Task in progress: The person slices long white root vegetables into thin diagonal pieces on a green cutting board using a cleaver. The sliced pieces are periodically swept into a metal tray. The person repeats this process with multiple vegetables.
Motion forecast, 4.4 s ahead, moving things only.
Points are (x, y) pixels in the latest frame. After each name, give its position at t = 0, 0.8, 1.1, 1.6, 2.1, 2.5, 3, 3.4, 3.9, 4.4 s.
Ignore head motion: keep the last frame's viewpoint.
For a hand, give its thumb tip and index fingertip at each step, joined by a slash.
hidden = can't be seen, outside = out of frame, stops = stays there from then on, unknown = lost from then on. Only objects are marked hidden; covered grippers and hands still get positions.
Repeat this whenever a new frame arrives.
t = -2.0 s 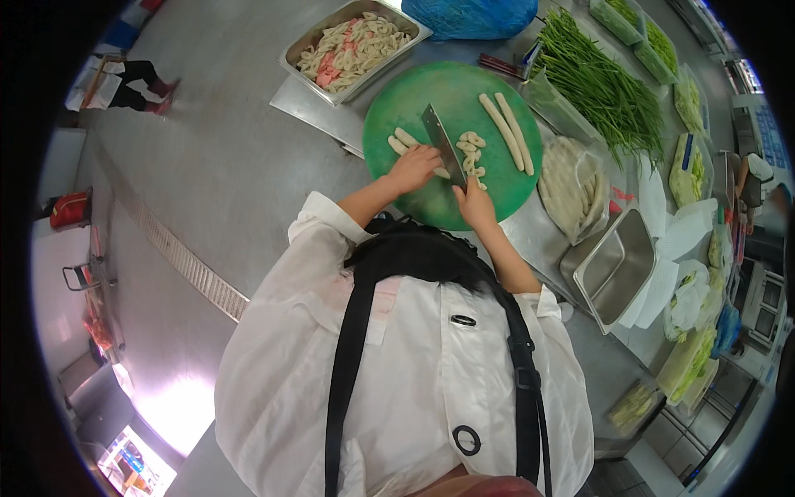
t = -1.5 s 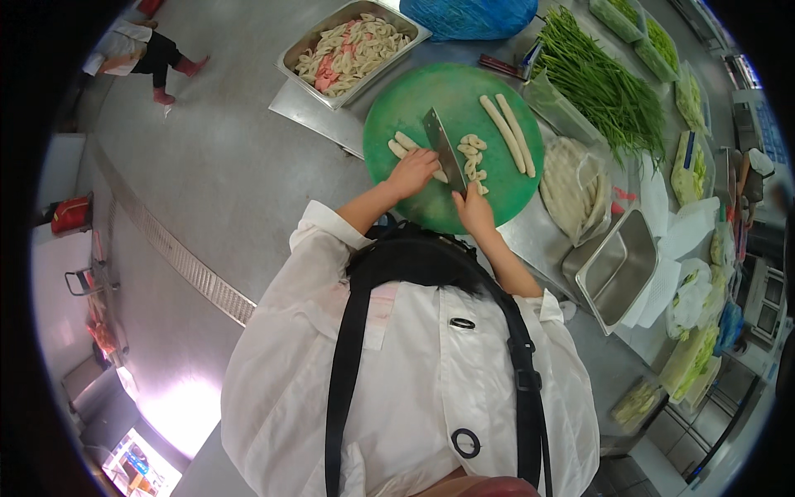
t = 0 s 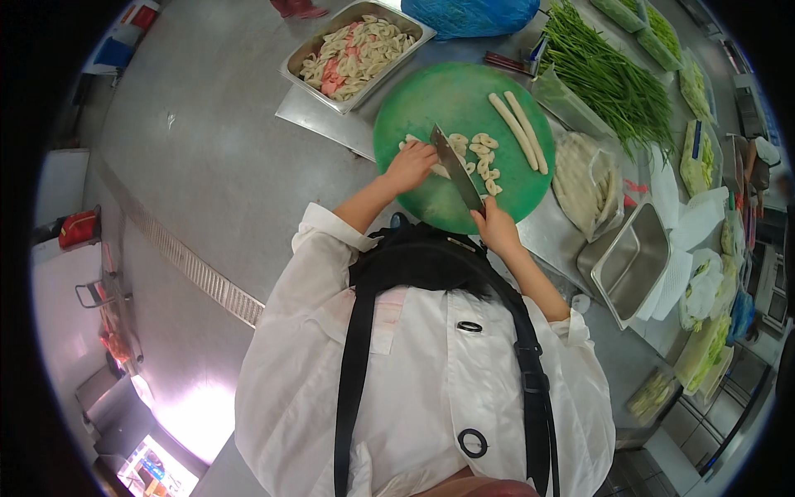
cleaver with wooden handle: (458, 171) (442, 146) (451, 162) (442, 149) (438, 151) (469, 153) (468, 170) (463, 157) (463, 149) (452, 147)
left hand: (427, 170)/(433, 162) (427, 168)/(432, 159) (417, 164)/(424, 155) (415, 162)/(423, 155) (416, 156)/(421, 149) (432, 149)/(435, 144) (442, 156)/(444, 152) (439, 152)/(440, 150) stops
right hand: (470, 210)/(483, 207) (451, 186)/(465, 183) (464, 202)/(476, 199) (453, 189)/(467, 184) (452, 185)/(464, 181) (477, 192)/(489, 189) (477, 208)/(489, 207) (471, 197)/(483, 195) (465, 190)/(477, 189) (459, 188)/(472, 187)

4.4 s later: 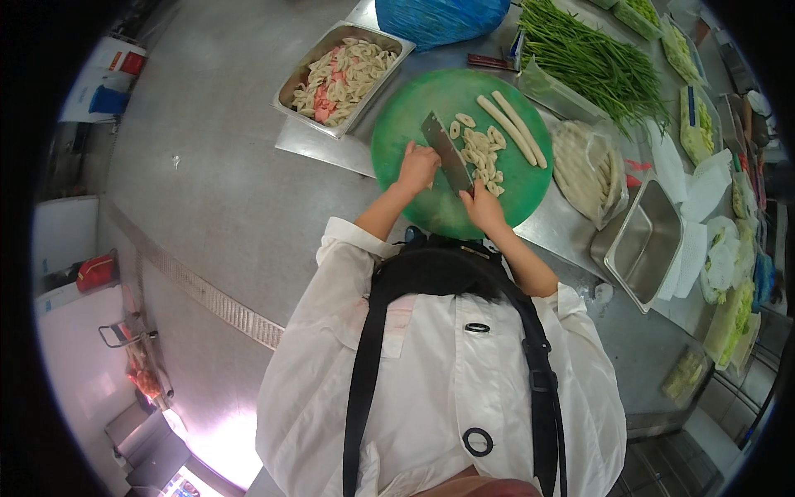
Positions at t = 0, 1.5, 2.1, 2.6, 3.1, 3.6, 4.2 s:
cleaver with wooden handle: (448, 155) (456, 179) (454, 179) (447, 172) (442, 158) (430, 155) (425, 163)
pair of long white root vegetables: (429, 171) (429, 171) (428, 172) (422, 169) (419, 166) (417, 168) (412, 168)
left hand: (432, 163)/(434, 161) (424, 175)/(428, 169) (423, 172)/(425, 168) (418, 170)/(420, 166) (416, 167)/(415, 164) (414, 167)/(414, 166) (411, 168)/(409, 167)
right hand: (462, 195)/(475, 192) (476, 212)/(488, 206) (472, 211)/(484, 204) (468, 207)/(481, 201) (457, 196)/(470, 192) (445, 191)/(458, 188) (444, 196)/(456, 192)

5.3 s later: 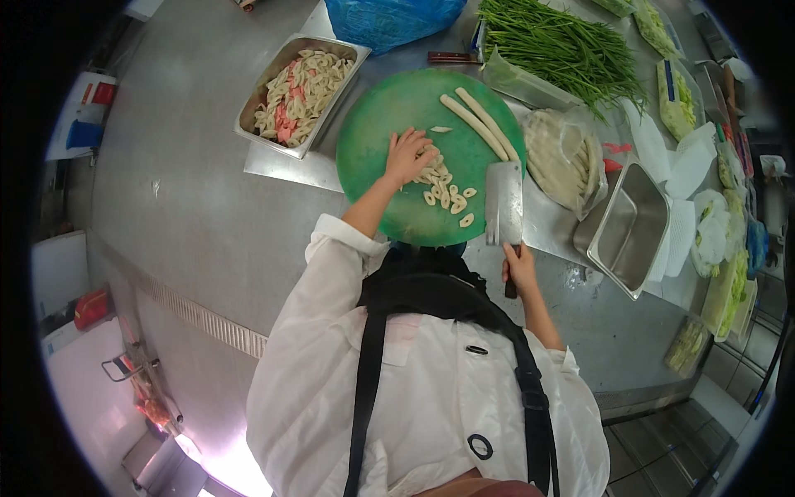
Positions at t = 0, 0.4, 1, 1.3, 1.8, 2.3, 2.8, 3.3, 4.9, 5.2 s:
cleaver with wooden handle: (504, 211) (453, 191) (368, 123) (326, 99) (477, 163) (478, 182) (507, 191) (520, 191) (481, 173) (479, 173)
pair of long white root vegetables: (483, 125) (483, 125) (483, 125) (483, 125) (483, 125) (483, 125) (484, 123) (447, 151) (402, 178) (401, 180)
pile of white vegetable slices: (436, 175) (436, 174) (330, 104) (285, 99) hidden hidden hidden hidden hidden hidden
single white vegetable slice: (441, 129) (441, 129) (441, 129) (441, 129) (440, 132) (380, 112) hidden hidden hidden hidden
left hand: (432, 154)/(427, 138) (448, 182)/(430, 153) (368, 99)/(349, 80) (311, 85)/(307, 76) (428, 128)/(426, 116) (381, 119)/(378, 110) (449, 122)/(463, 104) (434, 159)/(445, 144) (423, 187)/(435, 176) (424, 187)/(435, 176)
right hand: (500, 242)/(505, 249) (442, 226)/(446, 232) (359, 153)/(371, 153) (333, 130)/(346, 125) (479, 207)/(489, 204) (491, 229)/(502, 217) (517, 236)/(523, 234) (522, 237)/(525, 235) (484, 213)/(493, 209) (482, 216)/(492, 210)

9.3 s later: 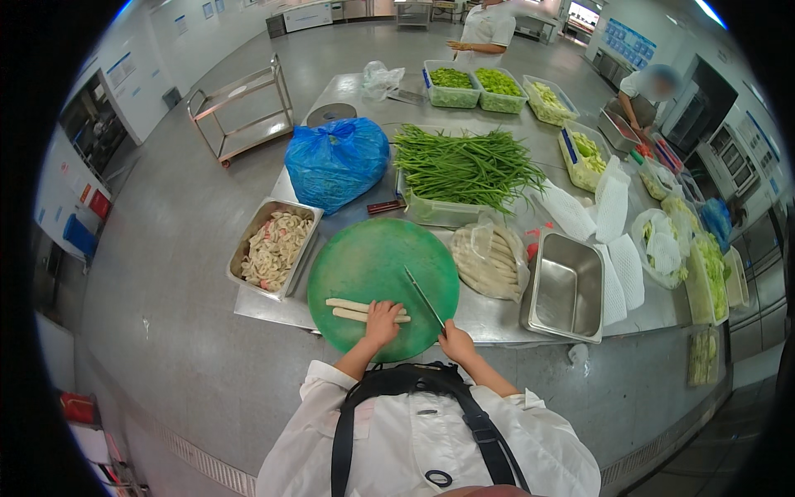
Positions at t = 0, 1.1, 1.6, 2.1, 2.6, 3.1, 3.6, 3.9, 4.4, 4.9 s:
cleaver with wooden handle: (426, 301) (426, 300) (427, 300) (427, 300) (425, 300) (431, 303) (427, 305) (425, 315) (415, 304) (405, 300)
left hand: (394, 323)/(401, 306) (394, 323)/(401, 306) (394, 323)/(401, 306) (394, 323)/(401, 306) (392, 323)/(400, 304) (370, 322)/(381, 304) (399, 323)/(404, 314) (400, 323)/(403, 316) (395, 323)/(397, 317) (395, 325)/(396, 317)

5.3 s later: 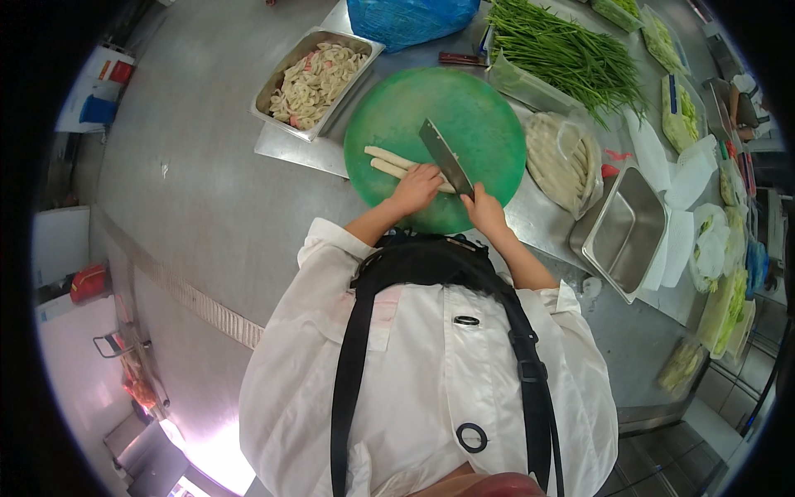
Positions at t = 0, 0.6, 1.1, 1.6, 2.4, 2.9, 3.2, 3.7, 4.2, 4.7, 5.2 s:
cleaver with wooden handle: (447, 159) (448, 158) (443, 157) (440, 159) (439, 180) (432, 172) (420, 154) (417, 157) (413, 162) (415, 169) (415, 174)
pair of long white root vegetables: (407, 169) (405, 170) (404, 168) (402, 168) (395, 167) (392, 167) (393, 166) (390, 166) stops
left hand: (434, 190)/(439, 181) (428, 189)/(433, 180) (425, 187)/(430, 178) (422, 188)/(428, 177) (415, 187)/(418, 177) (412, 186)/(414, 175) (412, 186)/(414, 175) (406, 184)/(410, 174) (402, 183)/(407, 173) (399, 183)/(404, 172) (393, 181)/(397, 170)
right hand: (464, 200)/(477, 198) (462, 199)/(475, 197) (457, 199)/(470, 196) (454, 200)/(467, 197) (459, 216)/(472, 210) (450, 210)/(462, 203) (435, 196)/(449, 191) (432, 197)/(445, 193) (427, 201)/(441, 196) (427, 206)/(441, 200) (430, 212)/(443, 206)

